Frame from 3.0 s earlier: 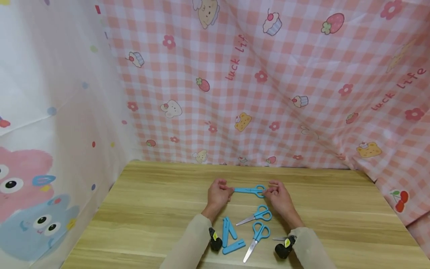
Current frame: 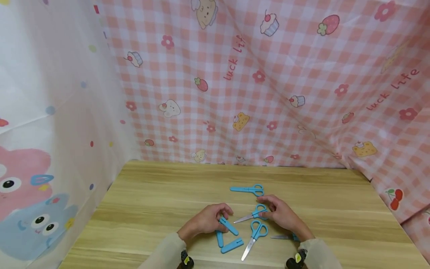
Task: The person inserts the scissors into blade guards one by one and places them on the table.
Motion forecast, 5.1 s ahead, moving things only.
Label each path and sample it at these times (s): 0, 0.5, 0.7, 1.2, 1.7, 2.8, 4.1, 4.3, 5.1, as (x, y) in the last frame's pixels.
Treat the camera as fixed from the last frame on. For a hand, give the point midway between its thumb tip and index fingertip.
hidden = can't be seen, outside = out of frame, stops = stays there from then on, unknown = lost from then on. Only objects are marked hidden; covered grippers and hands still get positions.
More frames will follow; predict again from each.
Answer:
blue-handled scissors: (255, 214) (255, 215) (256, 215) (256, 215) (257, 215) (260, 215) (261, 207) stops
blue blade guard: (229, 226) (229, 223) (229, 223) (231, 223) (233, 221) (230, 216) (224, 208) (224, 208) (222, 204)
left hand: (228, 219) (229, 217) (229, 218) (230, 217) (231, 216) (229, 213) (225, 199) (225, 200) (221, 195)

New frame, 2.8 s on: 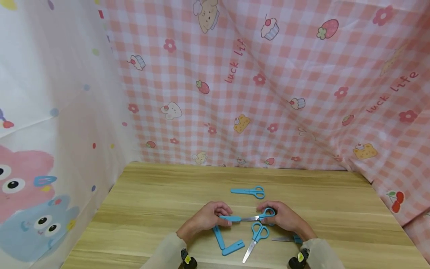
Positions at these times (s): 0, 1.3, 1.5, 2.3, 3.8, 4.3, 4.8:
blue-handled scissors: (261, 217) (262, 209) (263, 208) (264, 208) (262, 213) stops
blue blade guard: (230, 218) (226, 210) (225, 210) (223, 206) (227, 210) stops
left hand: (230, 215) (226, 201) (226, 201) (222, 197) (225, 204) stops
right hand: (255, 212) (259, 204) (260, 203) (262, 201) (260, 204) stops

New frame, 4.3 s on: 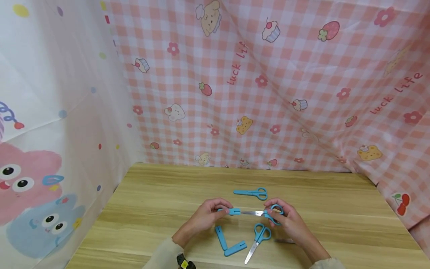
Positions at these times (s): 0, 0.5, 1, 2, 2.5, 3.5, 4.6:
right hand: (263, 204) (261, 204) (261, 204) (258, 204) (255, 203) stops

